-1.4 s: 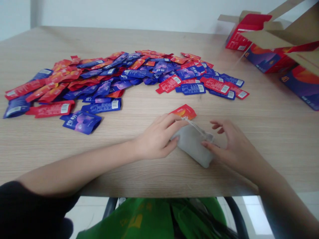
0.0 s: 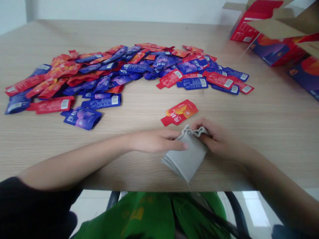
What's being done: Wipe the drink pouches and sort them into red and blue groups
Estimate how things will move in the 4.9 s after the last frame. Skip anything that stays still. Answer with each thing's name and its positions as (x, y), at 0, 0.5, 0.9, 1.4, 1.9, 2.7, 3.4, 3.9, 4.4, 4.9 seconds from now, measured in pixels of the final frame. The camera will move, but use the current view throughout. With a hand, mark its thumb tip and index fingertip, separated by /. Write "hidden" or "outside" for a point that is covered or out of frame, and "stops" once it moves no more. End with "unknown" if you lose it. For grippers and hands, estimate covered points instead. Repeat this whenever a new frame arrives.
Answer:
folded light grey cloth: (187, 155) (185, 153) (187, 144) (200, 126) (176, 108) (194, 101) (192, 106) (198, 112) (210, 94) (196, 112)
red drink pouch: (181, 113) (181, 113) (181, 113) (181, 113) (174, 121) (184, 119) (180, 121) (177, 124) (183, 120) (180, 122)
left hand: (188, 148)/(189, 156) (173, 148)/(170, 147) (187, 177)/(186, 155) (176, 136)/(187, 118) (172, 137)/(173, 120) (171, 140)/(172, 125) (167, 140)/(171, 127) stops
right hand: (199, 136)/(194, 134) (187, 131)/(186, 125) (202, 155)/(189, 150) (206, 131)/(201, 126) (177, 118)/(173, 108) (192, 113)/(188, 98) (183, 118)/(182, 106) (186, 118)/(179, 109) (211, 104)/(209, 90) (190, 121)/(182, 106)

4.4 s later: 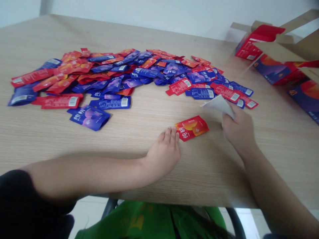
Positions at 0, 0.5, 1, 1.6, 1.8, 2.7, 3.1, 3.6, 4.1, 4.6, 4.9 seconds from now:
folded light grey cloth: (219, 106) (204, 121) (185, 129) (206, 121) (207, 118) (215, 112) (214, 110) (181, 120) (201, 110) (189, 121) (187, 123)
red drink pouch: (191, 128) (187, 130) (196, 122) (185, 129) (187, 128) (199, 118) (194, 118) (202, 118) (190, 124) (182, 132) (199, 117)
left hand: (176, 148)/(178, 134) (175, 147)/(177, 133) (174, 148)/(175, 137) (175, 148)/(177, 133) (175, 148)/(177, 134) (188, 120)/(188, 114) (182, 127)/(185, 121) (181, 141)/(180, 129) (180, 141)/(180, 128) (179, 141)/(178, 128) (178, 141)/(177, 130)
right hand: (220, 116)/(218, 102) (198, 131)/(190, 114) (188, 136)/(179, 121) (197, 132)/(192, 116) (197, 131)/(189, 116) (216, 122)/(213, 108) (220, 119)/(215, 107) (187, 127)/(181, 114) (193, 123)/(191, 111) (192, 128)/(187, 114) (191, 129)/(184, 115)

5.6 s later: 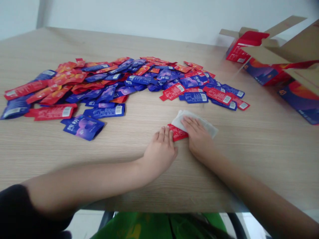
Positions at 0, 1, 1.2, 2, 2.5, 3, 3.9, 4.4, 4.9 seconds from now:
folded light grey cloth: (194, 124) (192, 87) (196, 116) (200, 117) (214, 112) (217, 108) (197, 123) (201, 120) (191, 125)
red drink pouch: (178, 133) (186, 95) (187, 99) stops
blue drink pouch: (84, 127) (84, 127) (84, 127) (141, 131) (199, 133) (196, 131) (185, 133) (188, 132) (183, 137)
blue drink pouch: (107, 111) (107, 111) (112, 110) (129, 109) (144, 108) stops
left hand: (175, 146)/(172, 131) (189, 104)/(186, 94) (144, 101)/(147, 95) (156, 138)/(149, 120) (210, 139)/(194, 120) (179, 156)/(182, 136) (182, 160)/(180, 139) stops
right hand: (194, 131)/(185, 119) (196, 95)/(193, 85) (199, 122)/(187, 113) (199, 128)/(189, 117) (212, 119)/(206, 109) (223, 112)/(219, 106) (191, 133)/(189, 121) (192, 134)/(190, 120) (191, 134)/(186, 121)

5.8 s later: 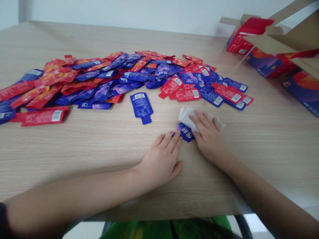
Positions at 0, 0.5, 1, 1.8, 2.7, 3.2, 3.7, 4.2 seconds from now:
folded light grey cloth: (197, 119) (206, 118) (217, 107) (208, 114) (208, 114) (214, 108) (189, 119) (178, 135)
blue drink pouch: (186, 132) (185, 130) (190, 127) (194, 137) (193, 140) (192, 134) (182, 134) (192, 123)
left hand: (183, 162)/(181, 140) (182, 160)/(180, 139) (178, 148)/(178, 139) (187, 134)/(187, 134) (214, 166)/(213, 143) (178, 153)/(179, 136) (184, 168)/(173, 141) (179, 162)/(172, 143)
right hand: (194, 132)/(188, 118) (199, 128)/(190, 116) (216, 117)/(212, 104) (213, 123)/(203, 113) (212, 122)/(203, 111) (218, 113)/(214, 104) (185, 134)/(182, 119) (183, 139)/(176, 125)

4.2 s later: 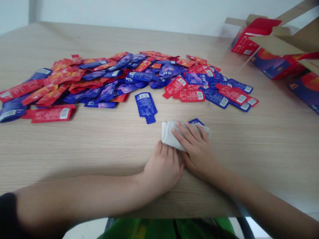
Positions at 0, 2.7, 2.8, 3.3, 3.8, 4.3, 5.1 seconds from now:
folded light grey cloth: (182, 135) hidden (219, 119) (218, 120) (222, 119) (218, 117) (204, 123)
blue drink pouch: (196, 123) (201, 99) stops
red drink pouch: hidden (123, 46) (121, 34) (205, 76) (191, 143) (187, 138) (181, 140)
left hand: (182, 162)/(176, 143) (125, 48)/(119, 44) (128, 45)/(123, 41) (204, 49)/(208, 60) (182, 163)/(193, 165) (179, 148)/(179, 131) (176, 163)/(175, 142)

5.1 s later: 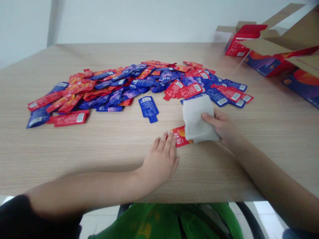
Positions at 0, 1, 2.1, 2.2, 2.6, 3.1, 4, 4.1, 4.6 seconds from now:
folded light grey cloth: (200, 119) (181, 135) (201, 116) (207, 115) (209, 116) (210, 115) (188, 121) (181, 124) (191, 113)
red drink pouch: (181, 136) (188, 122) (185, 131) (183, 130) (186, 128) (186, 133) (191, 120) (190, 119) (184, 127)
left hand: (177, 157)/(176, 138) (181, 162)/(172, 145) (181, 149)/(169, 142) (179, 137)/(166, 139) (181, 133)/(176, 125) (181, 152)/(177, 130) (170, 151)/(170, 138) (170, 149)/(171, 138) (175, 149)/(179, 136)
right hand: (203, 113)/(200, 109) (184, 139)/(177, 127) (202, 126)/(191, 116) (207, 123)/(197, 112) (207, 124)/(199, 113) (210, 124)/(201, 113) (186, 130)/(181, 117) (183, 133)/(176, 121) (189, 124)/(184, 114)

